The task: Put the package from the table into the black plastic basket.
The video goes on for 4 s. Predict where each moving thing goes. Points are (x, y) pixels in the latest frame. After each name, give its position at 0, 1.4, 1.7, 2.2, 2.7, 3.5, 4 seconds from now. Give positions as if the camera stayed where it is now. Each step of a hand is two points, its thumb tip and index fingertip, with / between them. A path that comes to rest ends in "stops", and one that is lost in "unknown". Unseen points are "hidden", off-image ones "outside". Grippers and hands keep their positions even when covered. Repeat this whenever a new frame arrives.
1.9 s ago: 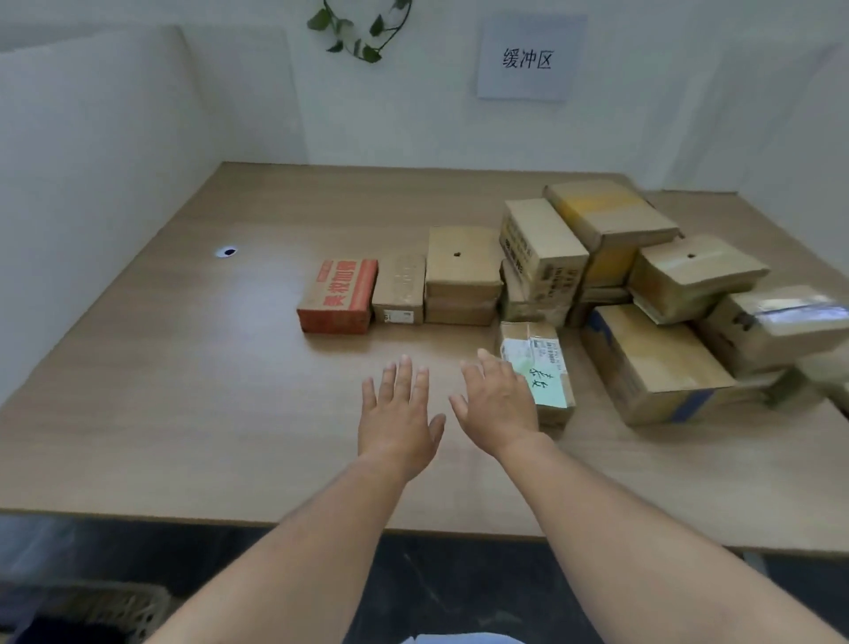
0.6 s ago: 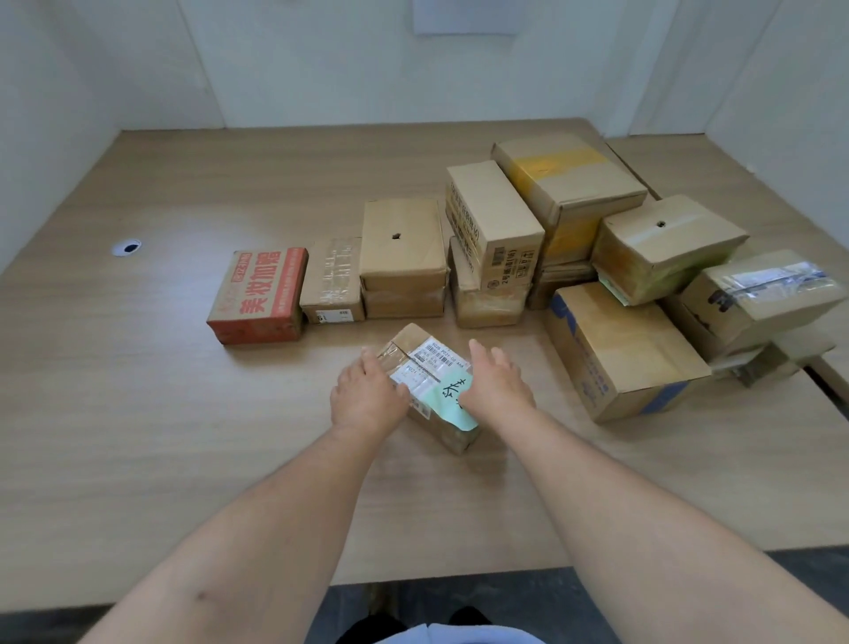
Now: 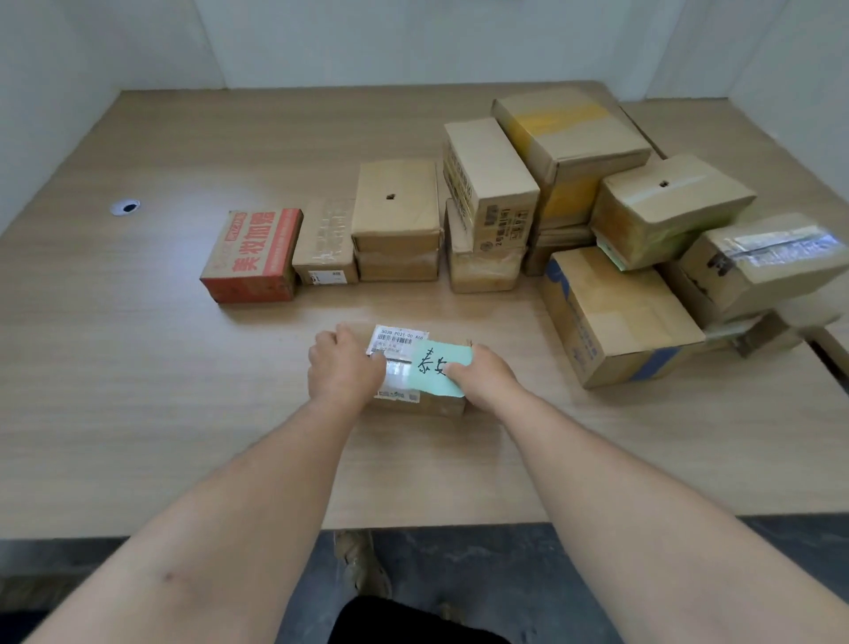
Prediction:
long brown parcel with white labels and green note: (411, 369) outside hidden hidden hidden outside outside
left hand: (366, 352)/(343, 334) outside unknown
right hand: (448, 365)/(459, 357) outside outside outside outside outside outside

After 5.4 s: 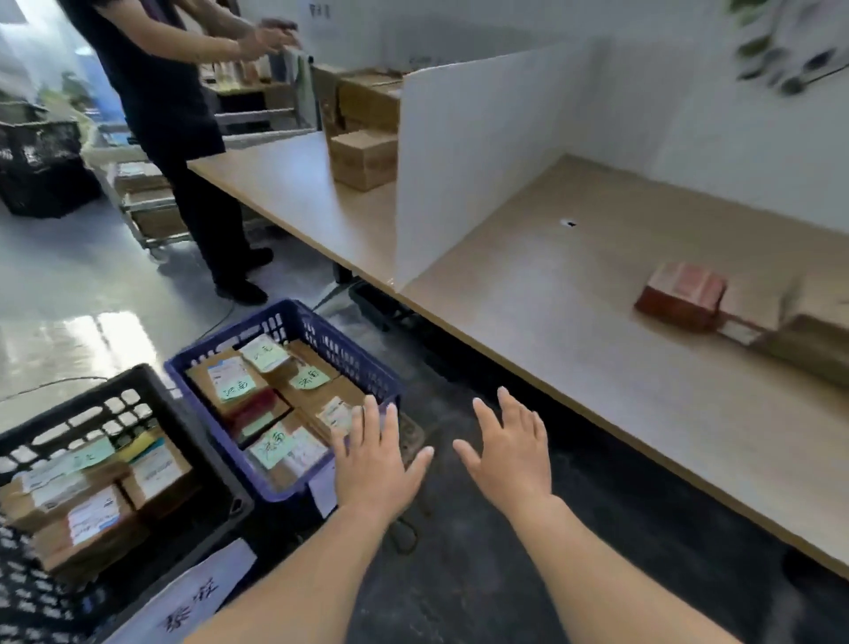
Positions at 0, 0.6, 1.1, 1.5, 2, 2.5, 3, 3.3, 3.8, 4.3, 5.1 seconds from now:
red printed cardboard box: (681, 295) (681, 295) (681, 295) (681, 295) (691, 295) (682, 297) (684, 310) (647, 316) (573, 308) (473, 318) (277, 328)
left hand: (428, 441)/(387, 397) (662, 452)/(619, 387) (697, 364)/(669, 320) (678, 295)/(656, 265) (680, 277)/(666, 263) (661, 285)/(651, 269) (691, 269)/(657, 285) (651, 260)/(617, 295) (573, 272)/(538, 292) (459, 296)/(441, 288) (265, 350)/(249, 350)
right hand: (454, 435)/(477, 392) (705, 457)/(735, 430) (748, 365)/(779, 352) (729, 299)/(743, 301) (717, 294)/(730, 300) (703, 297)/(716, 288) (744, 268)/(725, 302) (717, 265)/(685, 307) (623, 279)/(616, 298) (513, 291)/(506, 266) (310, 328)/(313, 325)

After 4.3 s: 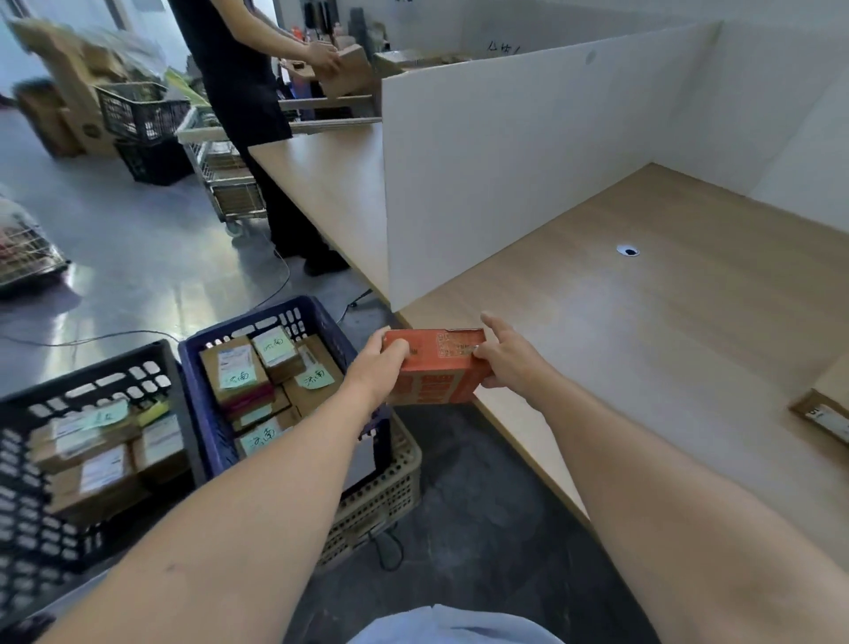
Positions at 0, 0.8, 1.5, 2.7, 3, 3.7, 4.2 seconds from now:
red printed cardboard box: (435, 364) (220, 343) (168, 341) (84, 447) (91, 473) (96, 468) (87, 470)
left hand: (404, 345)/(398, 328) (201, 370)/(190, 366) (159, 376)/(138, 363) (40, 489)/(24, 487) (37, 515)/(30, 510) (54, 510)/(64, 499) (49, 515)/(42, 498)
right hand: (477, 345)/(481, 311) (253, 352)/(257, 349) (216, 349)/(217, 322) (125, 426)/(140, 391) (133, 459)/(143, 445) (130, 467)/(131, 447) (116, 470)/(124, 446)

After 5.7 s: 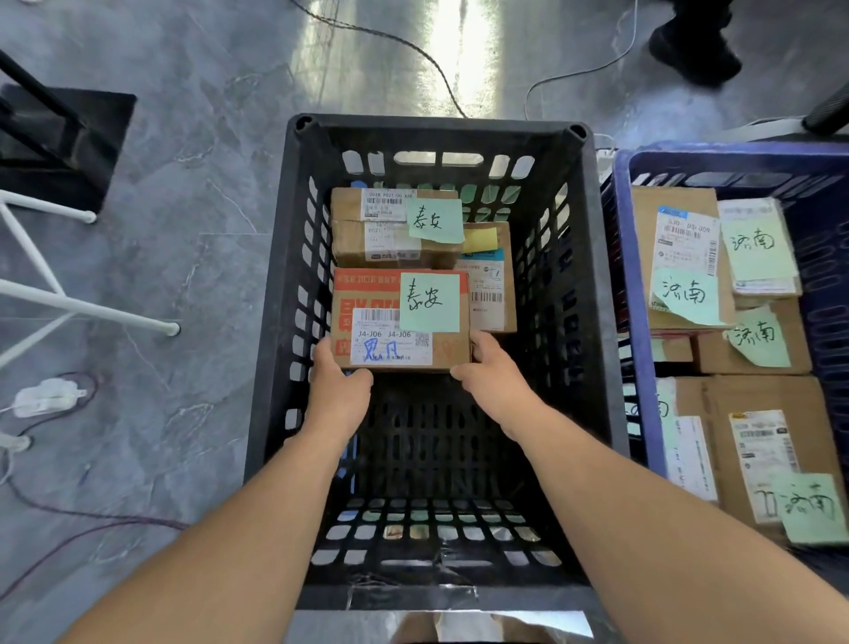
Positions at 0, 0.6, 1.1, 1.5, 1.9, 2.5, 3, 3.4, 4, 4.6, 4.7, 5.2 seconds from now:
red printed cardboard box: (401, 319) (397, 388) stops
left hand: (359, 376)/(341, 332) (359, 434)/(343, 410) (367, 445)/(340, 402) (386, 447)/(365, 399) (555, 575)/(534, 451) unknown
right hand: (454, 372)/(459, 327) (445, 426)/(447, 400) (435, 423)/(429, 401) (482, 445)/(485, 412) (651, 575)/(678, 486) unknown

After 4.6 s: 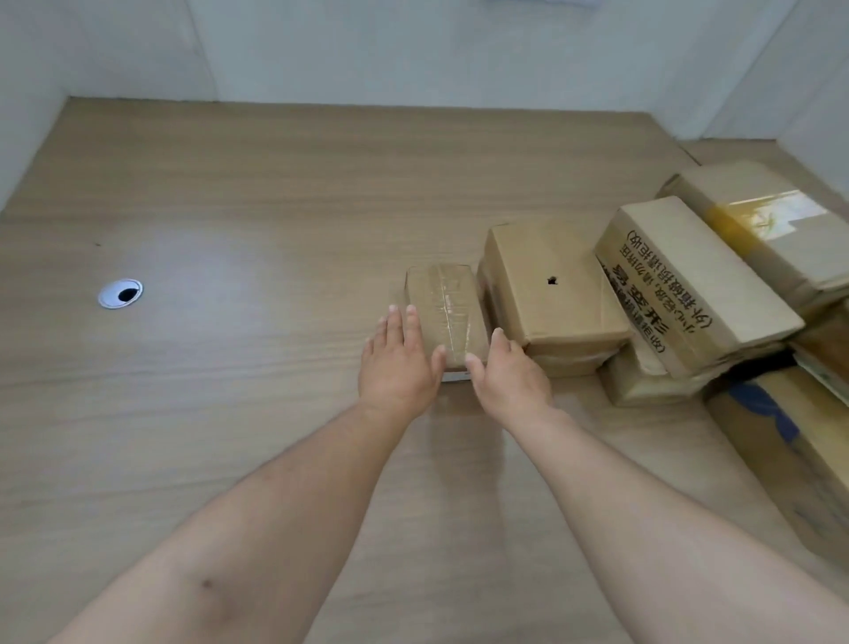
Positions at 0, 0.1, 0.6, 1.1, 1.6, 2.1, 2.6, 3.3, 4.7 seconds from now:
small narrow brown box: (446, 319) (445, 319) (429, 370) (422, 514) outside outside outside hidden hidden
left hand: (439, 343)/(404, 303) (437, 340)/(401, 302) (421, 401)/(407, 378) (408, 523)/(370, 523) outside outside unknown
right hand: (470, 351)/(496, 335) (467, 345)/(492, 331) (443, 417)/(460, 388) (441, 508)/(454, 477) outside outside outside unknown

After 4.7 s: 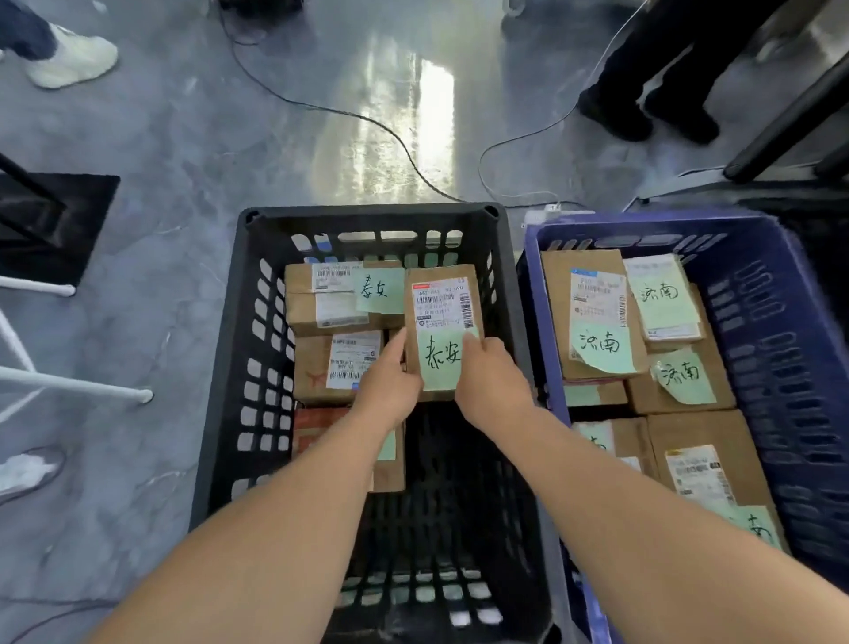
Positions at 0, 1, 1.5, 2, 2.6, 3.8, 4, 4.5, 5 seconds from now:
left hand: (418, 376)/(416, 321) (413, 442)/(422, 369) outside unknown
right hand: (465, 378)/(466, 343) (495, 466)/(509, 404) outside unknown

